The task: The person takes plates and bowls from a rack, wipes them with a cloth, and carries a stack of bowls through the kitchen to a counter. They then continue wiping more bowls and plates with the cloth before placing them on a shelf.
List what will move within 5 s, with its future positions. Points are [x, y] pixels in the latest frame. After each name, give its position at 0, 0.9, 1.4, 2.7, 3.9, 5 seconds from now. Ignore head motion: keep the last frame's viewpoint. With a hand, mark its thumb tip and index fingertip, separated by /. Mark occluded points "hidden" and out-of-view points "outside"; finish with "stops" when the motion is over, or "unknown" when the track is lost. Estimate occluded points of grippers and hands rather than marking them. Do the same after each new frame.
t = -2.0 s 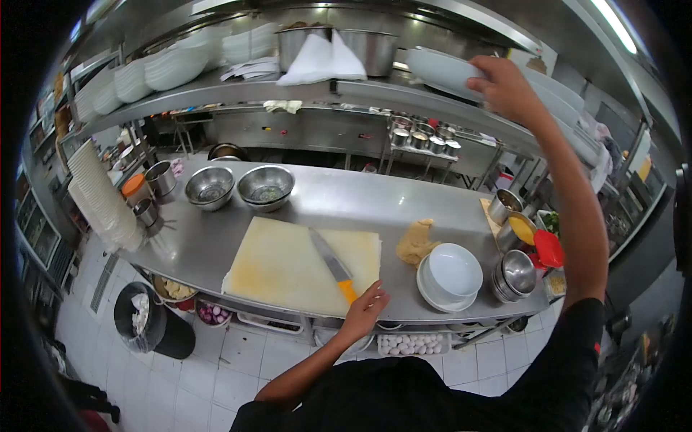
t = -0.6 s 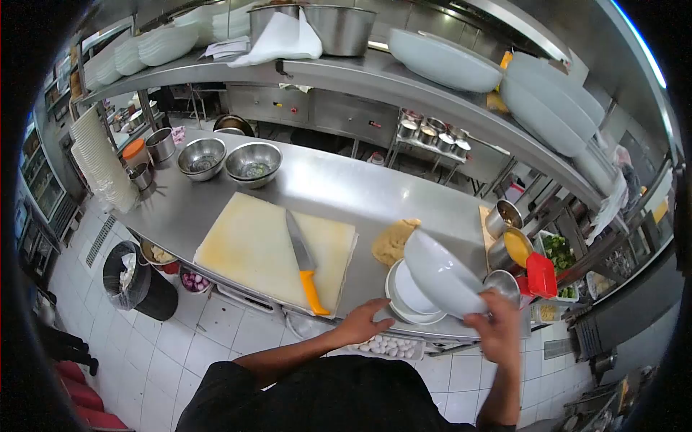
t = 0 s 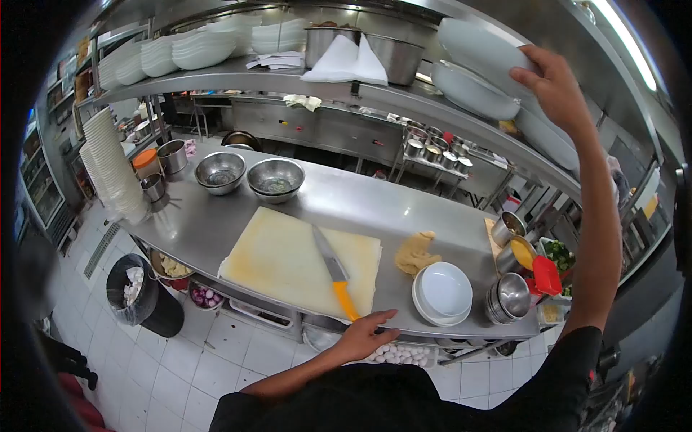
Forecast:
large pale blue-white bowl: [484, 56] [479, 75] stops
large pale blue-white bowl: [444, 288] [444, 288] [449, 286] [547, 58] [479, 52] [498, 64]
white shallow plate: [438, 306] [438, 306] [438, 306] [438, 306] [438, 306] [465, 295]
left hand: [398, 333]/[394, 313] [392, 335]/[388, 317] [412, 334]/[407, 320] [387, 339]/[386, 323] [361, 332]/[357, 319] [474, 318]/[481, 293]
right hand: [513, 71]/[515, 56] [492, 116]/[498, 86] [437, 318]/[440, 305] [586, 97]/[584, 84] [498, 63]/[499, 53] [446, 321]/[449, 316]

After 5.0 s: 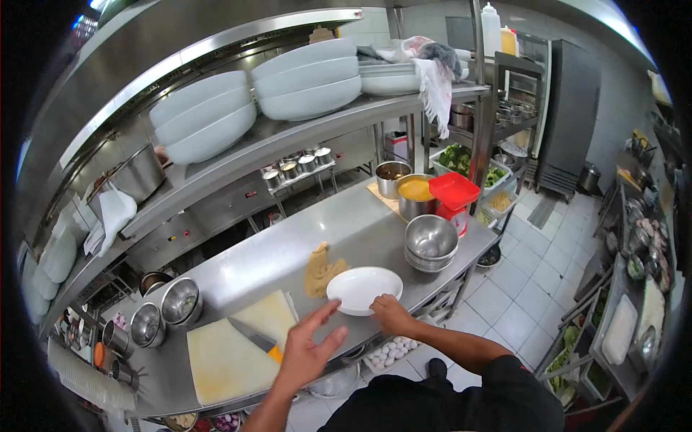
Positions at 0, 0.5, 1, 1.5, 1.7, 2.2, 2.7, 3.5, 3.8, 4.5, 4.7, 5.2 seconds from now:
white shallow plate: [364, 289] [536, 159] [511, 36] [436, 37] [434, 42] [434, 43] [437, 50] hidden hidden hidden hidden hidden
bunch of white and grey rags: [430, 73] [430, 73] [399, 77] [400, 77] [406, 78] [412, 79] [426, 84] hidden hidden hidden hidden hidden
left hand: [345, 333]/[337, 304] [479, 46]/[459, 30] [396, 39]/[392, 36] [405, 45]/[393, 50] [412, 42]/[404, 42] [417, 39]/[405, 42] [431, 42]/[406, 35] [331, 430]/[311, 421] outside outside outside outside
right hand: [375, 317]/[374, 312] [566, 198]/[564, 189] [538, 42]/[532, 29] [449, 37]/[445, 29] [448, 44]/[444, 35] [448, 46]/[443, 41] [446, 41]/[438, 32] [433, 131]/[412, 118] [261, 429]/[248, 428] outside outside outside

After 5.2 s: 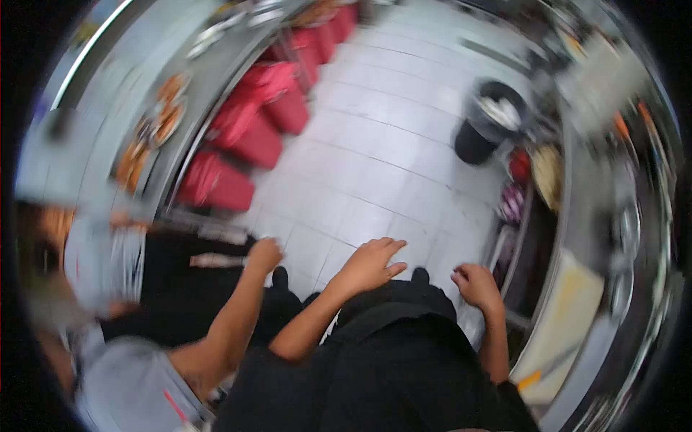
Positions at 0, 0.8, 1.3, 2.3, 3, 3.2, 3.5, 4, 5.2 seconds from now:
left hand: [405, 266]/[403, 242] [450, 382]/[459, 361] [429, 407]/[434, 387] [260, 397]/[252, 379] [175, 318]/[172, 310] [166, 318]/[167, 314] [144, 310]/[143, 306] [116, 265]/[116, 261] [99, 236]/[101, 232]
right hand: [455, 276]/[458, 273] [492, 380]/[489, 376] [490, 394]/[493, 386] [393, 341]/[396, 336] [253, 222]/[254, 226] [219, 224]/[221, 227] [235, 253]/[236, 250] [169, 237]/[174, 235] [125, 236]/[128, 235]

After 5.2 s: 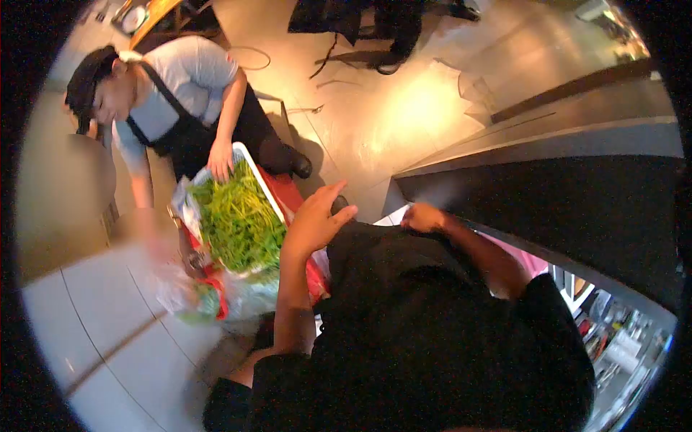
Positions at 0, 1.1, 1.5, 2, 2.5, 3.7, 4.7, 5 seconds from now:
left hand: [355, 211]/[343, 182] [384, 25]/[385, 19] outside unknown
right hand: [402, 226]/[405, 223] [440, 89]/[440, 94] [511, 18]/[511, 21] [547, 7]/[548, 5] [583, 69]/[583, 71] [566, 22]/[566, 24] outside outside

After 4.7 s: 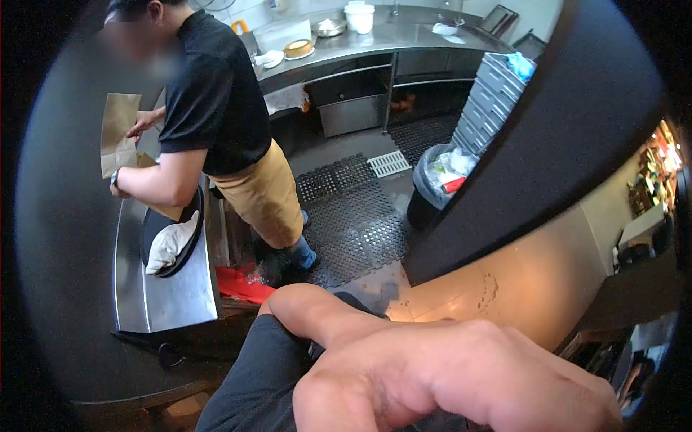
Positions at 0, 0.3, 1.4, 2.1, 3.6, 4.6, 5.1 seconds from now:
blue cloth: [520, 67] [520, 67] [520, 67] [516, 63] [542, 74] [570, 71] [579, 67]
white deep plate: hidden hidden hidden [574, 64] [574, 64] [579, 63] [572, 49]
left hand: [279, 425]/[532, 421] [298, 38]/[384, 36] [373, 44]/[374, 46] [435, 28]/[437, 28] [548, 45]/[549, 49] [576, 63]/[578, 65] [565, 48]/[566, 48]
right hand: [434, 324]/[437, 327] [400, 253]/[403, 253] [415, 105]/[413, 107] [499, 37]/[503, 44] [539, 49]/[546, 58] [568, 55]/[573, 58] [578, 45]/[581, 53]

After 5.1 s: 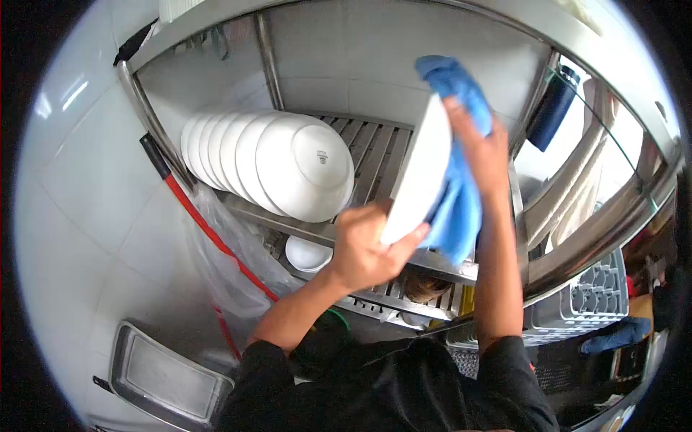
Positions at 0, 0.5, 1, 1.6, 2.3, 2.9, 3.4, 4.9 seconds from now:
blue cloth: [457, 162] [487, 282] [502, 307] [470, 292] [523, 299] [510, 287] [440, 230] [516, 303]
white deep plate: [419, 173] [443, 188] [448, 220] [446, 256] [455, 216] [438, 170] stops
white deep plate: [306, 167] [306, 167] [306, 167] [306, 167] [306, 167] [306, 167] [312, 162] [439, 225]
left hand: [420, 227]/[412, 223] [429, 254]/[427, 253] [392, 210]/[408, 201] [393, 222]/[417, 219] [418, 192]/[422, 199] [319, 208]/[279, 213] [327, 173]/[320, 167] [357, 212]/[384, 205]
right hand: [456, 106]/[442, 115] [518, 205]/[482, 205] [517, 241]/[503, 237] [452, 305]/[446, 271] [542, 292]/[552, 278] [526, 285]/[542, 267] [453, 230]/[467, 210] [511, 245]/[504, 236]

